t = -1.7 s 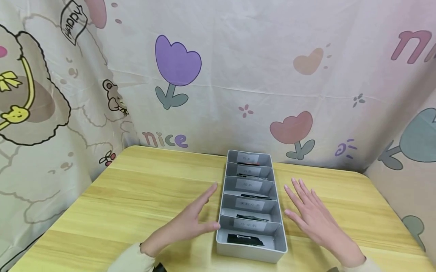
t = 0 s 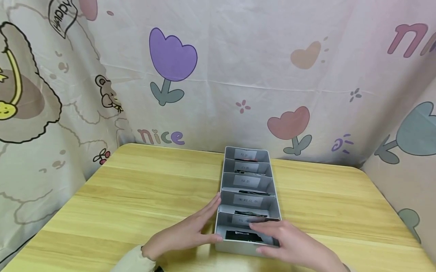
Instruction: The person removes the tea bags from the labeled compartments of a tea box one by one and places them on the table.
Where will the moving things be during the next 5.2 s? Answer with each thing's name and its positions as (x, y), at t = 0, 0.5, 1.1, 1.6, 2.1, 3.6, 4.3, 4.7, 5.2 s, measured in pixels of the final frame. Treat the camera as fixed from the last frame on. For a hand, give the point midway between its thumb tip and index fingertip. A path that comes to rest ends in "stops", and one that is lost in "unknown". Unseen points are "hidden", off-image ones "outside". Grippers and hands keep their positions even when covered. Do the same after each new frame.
black tea bag with yellow label: (243, 237) (245, 238) (246, 235) (248, 233) (257, 221) (291, 199) (289, 201) (292, 200) (291, 197)
right hand: (248, 241) (248, 248) (251, 243) (254, 236) (264, 219) (292, 192) (287, 193) (289, 190) (292, 186)

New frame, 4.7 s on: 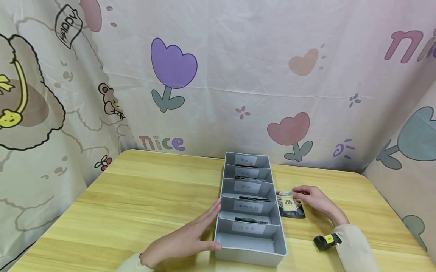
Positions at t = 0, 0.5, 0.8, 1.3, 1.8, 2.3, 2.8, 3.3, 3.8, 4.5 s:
right hand: (290, 195) (293, 191) (294, 188) (287, 191) (275, 204) (261, 219) (258, 223) (259, 226) (260, 227) (262, 216)

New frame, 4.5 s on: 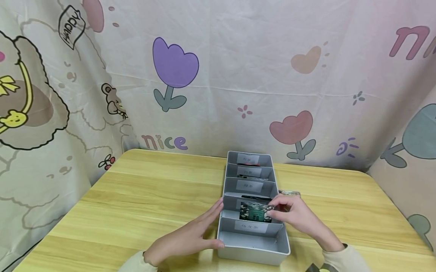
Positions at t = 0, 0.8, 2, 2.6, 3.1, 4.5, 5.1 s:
black tea bag with teal label: (256, 213) (265, 200) (300, 188) (313, 197) (321, 203) (316, 206) (318, 205)
right hand: (264, 215) (276, 201) (312, 186) (321, 191) (327, 196) (324, 197) (324, 188)

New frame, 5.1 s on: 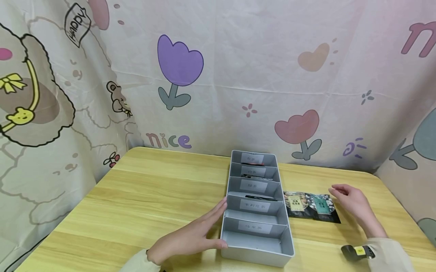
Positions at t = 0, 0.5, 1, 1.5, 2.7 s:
right hand: (330, 189) (288, 188) (268, 202) (268, 202) (273, 195)

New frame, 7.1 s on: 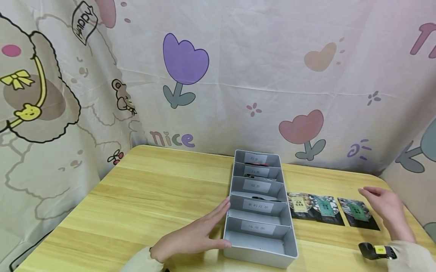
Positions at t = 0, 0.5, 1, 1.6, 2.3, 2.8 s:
right hand: (365, 190) (327, 177) (287, 191) (270, 201) stops

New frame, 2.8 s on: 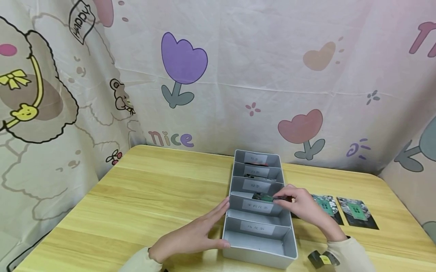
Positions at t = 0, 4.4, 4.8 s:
black tea bag with green label: (267, 198) hidden (385, 220)

